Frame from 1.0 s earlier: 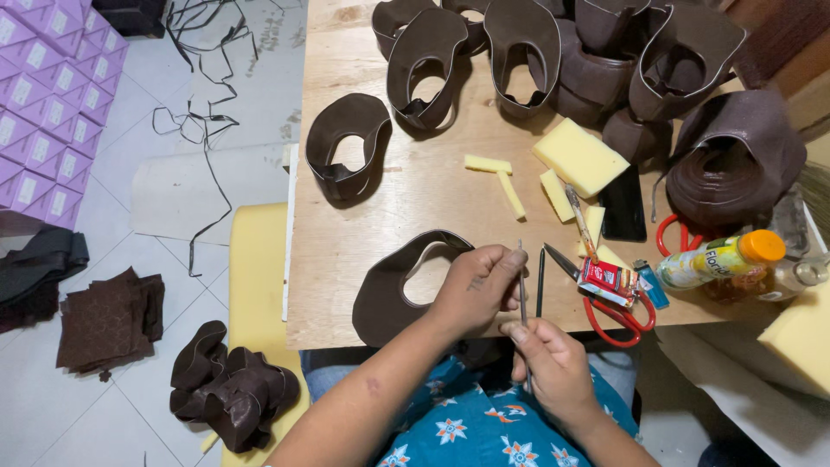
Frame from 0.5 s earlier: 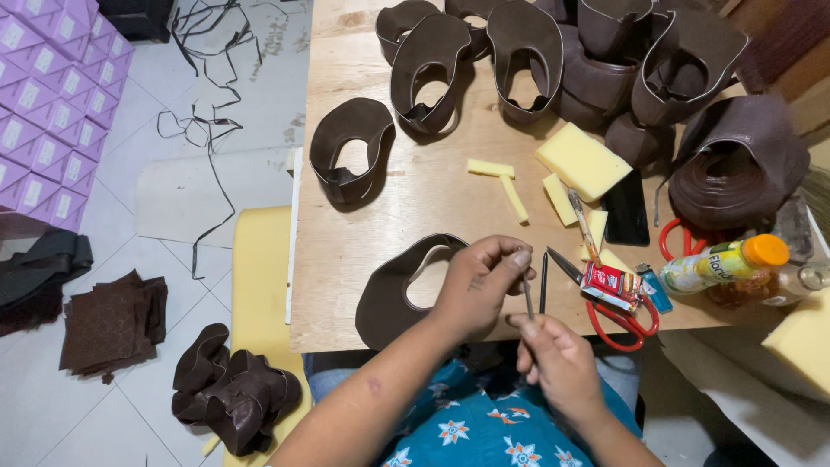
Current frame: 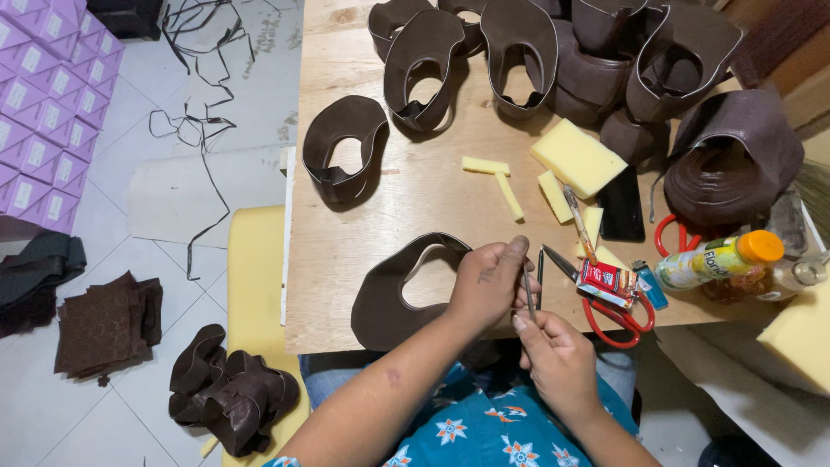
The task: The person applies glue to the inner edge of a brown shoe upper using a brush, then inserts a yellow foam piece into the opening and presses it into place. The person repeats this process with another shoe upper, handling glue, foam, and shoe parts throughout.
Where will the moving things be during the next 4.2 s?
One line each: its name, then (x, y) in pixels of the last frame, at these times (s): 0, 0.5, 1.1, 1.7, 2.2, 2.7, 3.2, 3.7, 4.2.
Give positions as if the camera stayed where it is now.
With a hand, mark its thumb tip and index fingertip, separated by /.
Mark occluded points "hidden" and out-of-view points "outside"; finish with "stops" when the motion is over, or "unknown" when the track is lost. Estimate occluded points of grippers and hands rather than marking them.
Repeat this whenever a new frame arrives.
thin metal rod tool: (532, 313) (529, 316) (547, 350) (544, 340) (543, 333) (536, 294) (584, 250) (478, 235) (510, 232)
left hand: (524, 243)/(531, 270) (524, 244)/(525, 266) (500, 220)/(502, 254) (523, 256)/(532, 268) (521, 265)/(512, 278) (465, 257)/(465, 266) (459, 277)/(459, 303) (453, 248)/(440, 254) (455, 254)/(446, 251)
right hand: (522, 324)/(515, 321) (520, 328)/(518, 327) (551, 360)/(530, 370) (550, 335)/(529, 342) (541, 347)/(531, 343) (577, 324)/(564, 304) (569, 262)/(550, 269) (468, 242)/(470, 235) (492, 232)/(486, 224)

